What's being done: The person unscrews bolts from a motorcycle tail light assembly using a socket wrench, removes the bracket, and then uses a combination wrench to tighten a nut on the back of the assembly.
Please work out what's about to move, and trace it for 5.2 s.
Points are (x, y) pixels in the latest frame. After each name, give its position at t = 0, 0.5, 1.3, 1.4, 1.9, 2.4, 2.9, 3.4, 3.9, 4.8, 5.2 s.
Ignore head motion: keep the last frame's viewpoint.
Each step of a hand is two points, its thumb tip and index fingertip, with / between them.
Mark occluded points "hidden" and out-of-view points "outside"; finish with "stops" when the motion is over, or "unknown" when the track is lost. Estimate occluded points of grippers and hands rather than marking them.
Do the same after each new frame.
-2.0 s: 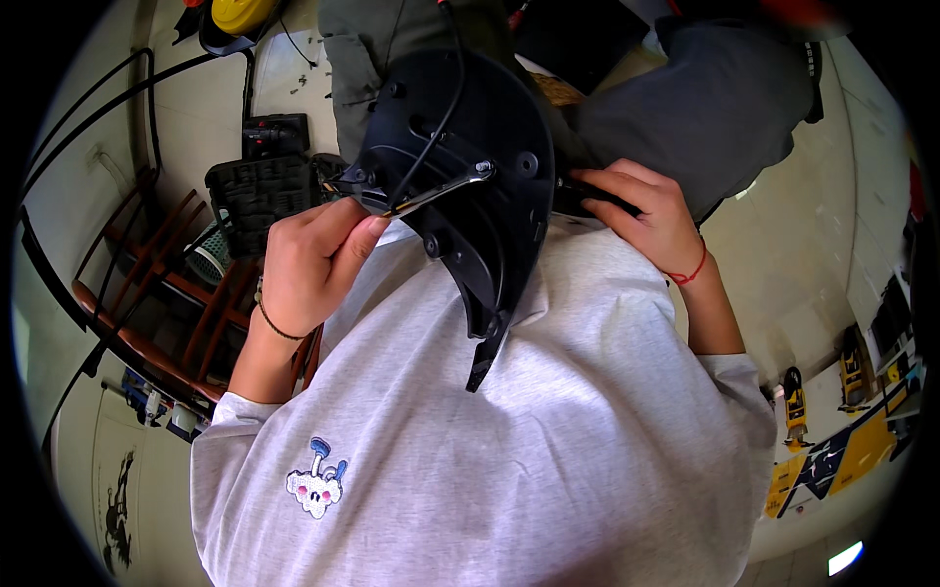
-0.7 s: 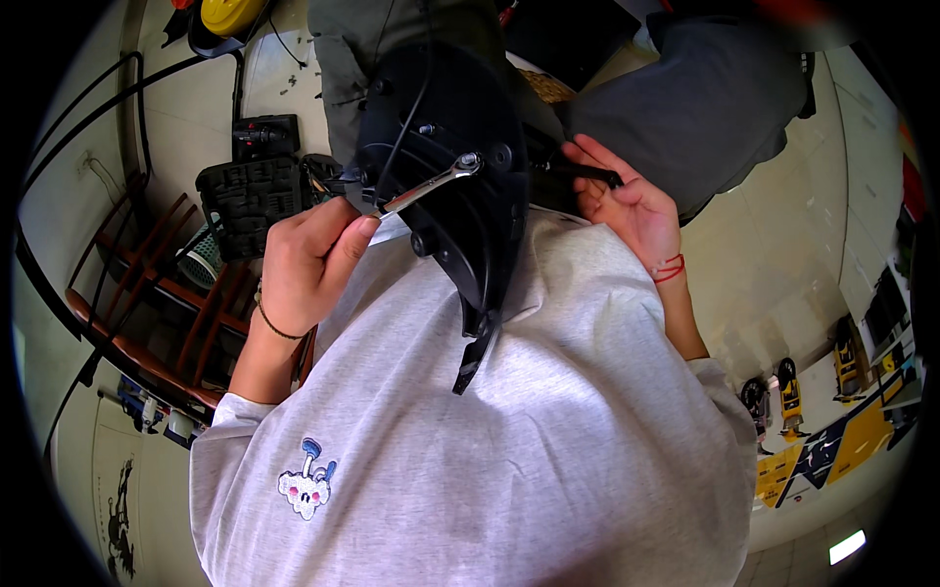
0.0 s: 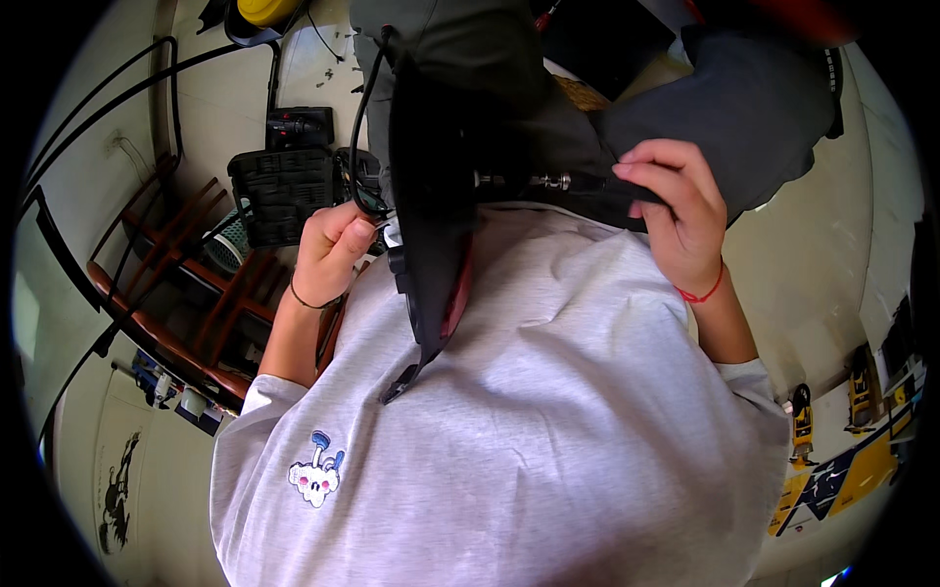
black tail light assembly: (432, 198) (439, 199) (444, 203) (440, 201) (476, 187) (498, 182) (490, 183) (487, 183) (478, 186) (472, 183) (457, 181)
silver combination wrench: (382, 225) (392, 223) (399, 219) (398, 218) (449, 198) (461, 196) (463, 193) (459, 191) (454, 193) (450, 190) (440, 191)
black socket wrench: (585, 183) (584, 158) (602, 165) (598, 160) (622, 152) (633, 146) (621, 148) (608, 162) (601, 134) (598, 131) (589, 144)
left hand: (363, 225)/(369, 239) (388, 235)/(370, 249) (383, 234)/(358, 257) (386, 232)/(360, 259) (425, 235)/(381, 247) (423, 231)/(380, 250) (425, 226)/(387, 259) (419, 221)/(386, 255) (413, 221)/(372, 259) (416, 224)/(377, 245) (407, 222)/(369, 247)
right hand: (634, 187)/(624, 161) (665, 134)/(624, 127) (667, 172)/(648, 132) (670, 164)/(654, 126) (702, 130)/(644, 110) (698, 116)/(639, 112) (685, 146)/(638, 113) (629, 181)/(616, 151) (635, 130)/(610, 108) (648, 123)/(610, 99) (631, 143)/(611, 121)

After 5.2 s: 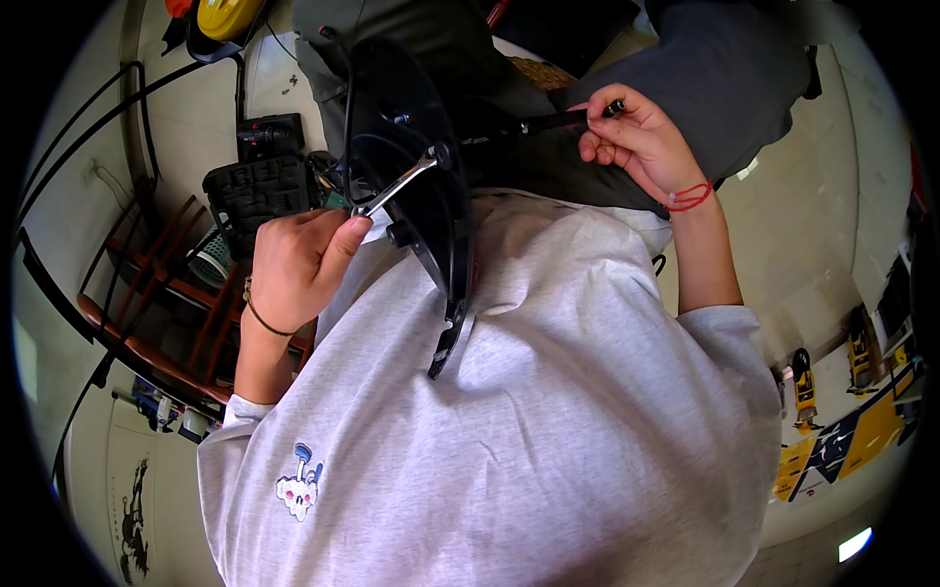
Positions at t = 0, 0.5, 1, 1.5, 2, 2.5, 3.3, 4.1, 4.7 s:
black tail light assembly: (416, 173) (415, 173) (425, 173) (430, 170) (434, 171) (439, 170) (436, 170) (432, 167) (441, 165)
silver combination wrench: (399, 185) (403, 182) (406, 181) (411, 180) (412, 180) (412, 179) (408, 180) (411, 178) (415, 174)
black socket wrench: (551, 122) (552, 114) (545, 113) (556, 117) (566, 118) (565, 106) (560, 106) (562, 121) (565, 114)
right hand: (595, 117)/(572, 95) (621, 108)/(578, 81) (580, 117)/(574, 94) (592, 93)/(571, 104) (616, 98)/(592, 61) (609, 90)/(585, 67) (608, 116)/(575, 75) (582, 129)/(560, 105) (609, 100)/(585, 75)

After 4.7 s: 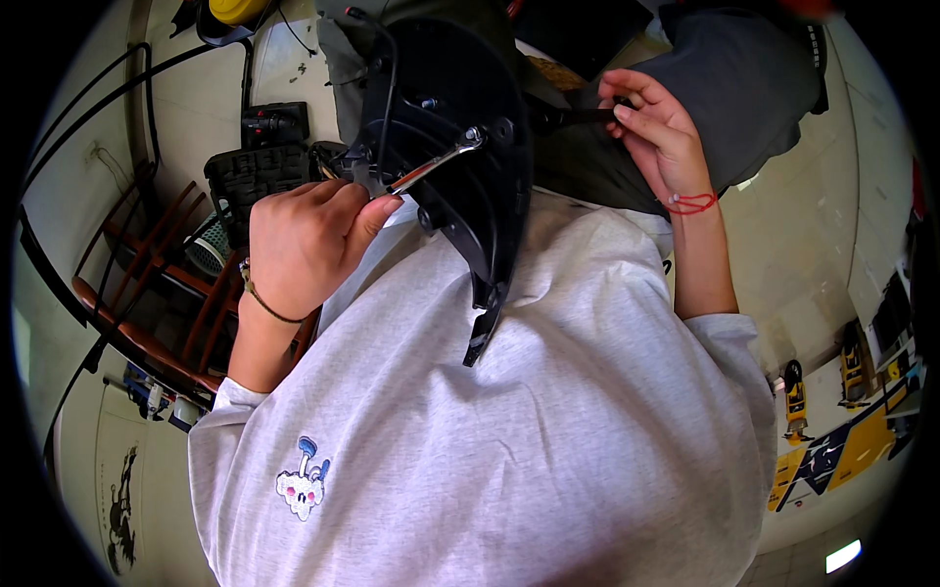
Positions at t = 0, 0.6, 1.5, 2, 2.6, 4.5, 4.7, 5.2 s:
silver combination wrench: (429, 166) (424, 165) (307, 144) (423, 133) (436, 137) (421, 138) stops
left hand: (397, 206)/(343, 224) (390, 204)/(346, 224) (299, 195)/(316, 183) (432, 148)/(426, 118) (449, 150)/(447, 129) (396, 155)/(389, 134) (397, 156)/(392, 135) (398, 151)/(397, 131)
right hand: (623, 105)/(600, 78) (645, 109)/(613, 74) (647, 78)/(589, 73) (651, 81)/(592, 69) (645, 95)/(584, 101) unknown

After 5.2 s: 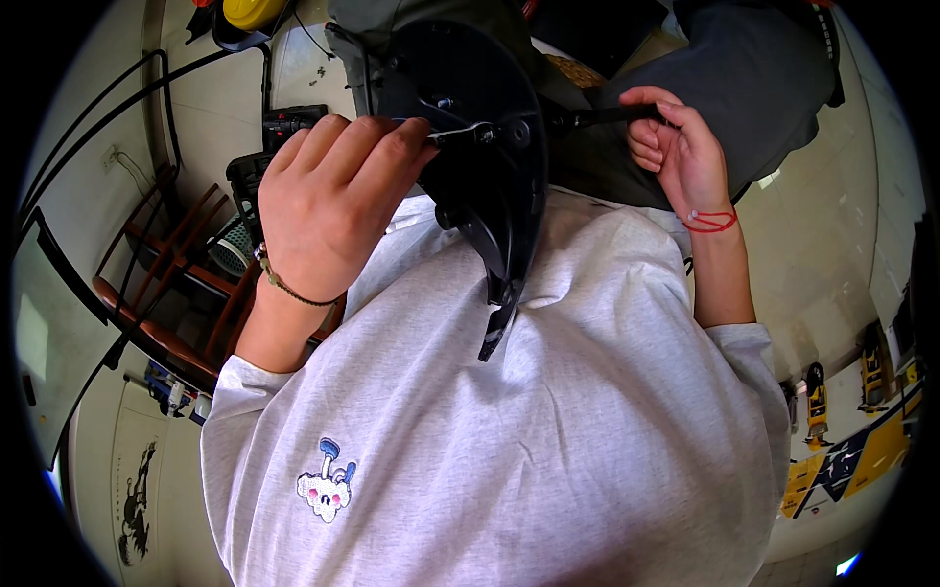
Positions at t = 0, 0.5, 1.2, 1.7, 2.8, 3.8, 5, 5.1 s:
black tail light assembly: (477, 156) (478, 156) (464, 160) (470, 159) (473, 159) (466, 160) (441, 157) (440, 160)
silver combination wrench: (446, 135) (449, 135) (437, 141) (442, 143) (448, 141) (435, 145) (411, 165) (411, 168)
left hand: (420, 150)/(419, 129) (424, 152)/(420, 134) (419, 156)/(420, 139) (423, 159)/(421, 142) (428, 157)/(418, 150) (425, 158)/(418, 145) (439, 212)/(395, 165) (447, 222)/(391, 170)
right hand: (662, 101)/(619, 97) (666, 113)/(625, 92) (615, 122)/(602, 97) (623, 128)/(609, 76) (664, 85)/(616, 82) (629, 109)/(605, 114) (558, 99)/(550, 98) (588, 107)/(568, 107)

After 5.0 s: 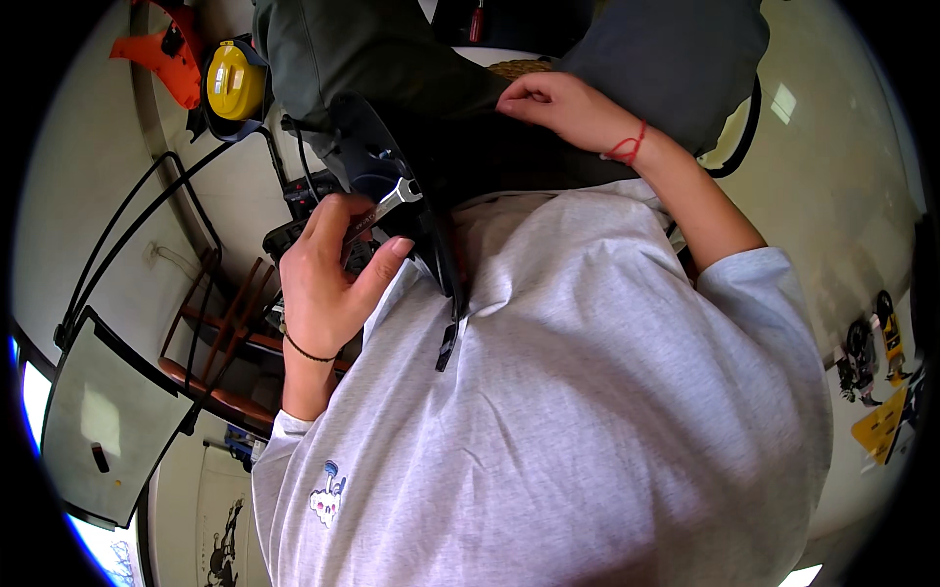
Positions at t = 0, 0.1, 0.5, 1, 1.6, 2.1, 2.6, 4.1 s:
black tail light assembly: (399, 198) (398, 201) (398, 179) (352, 229) (344, 228) (345, 229) (351, 231) (416, 204)
silver combination wrench: (376, 213) (375, 215) (400, 223) (296, 246) (285, 245) (286, 241) (302, 243) (392, 202)
black socket wrench: hidden hidden (529, 138) (502, 156) (494, 149) (494, 152) (497, 153) (547, 134)
left hand: (409, 246)/(366, 215) (416, 253)/(364, 221) (482, 284)/(389, 220) (363, 297)/(320, 237) (355, 294)/(312, 250) (358, 297)/(318, 221) (364, 297)/(312, 267) (375, 221)/(369, 206)
right hand: (502, 105)/(499, 106) (527, 102)/(515, 108) (571, 104)/(550, 113) (560, 119)/(535, 132) (545, 117)/(521, 129) (543, 120)/(520, 136) (558, 123)/(530, 131) (567, 130)/(543, 128)

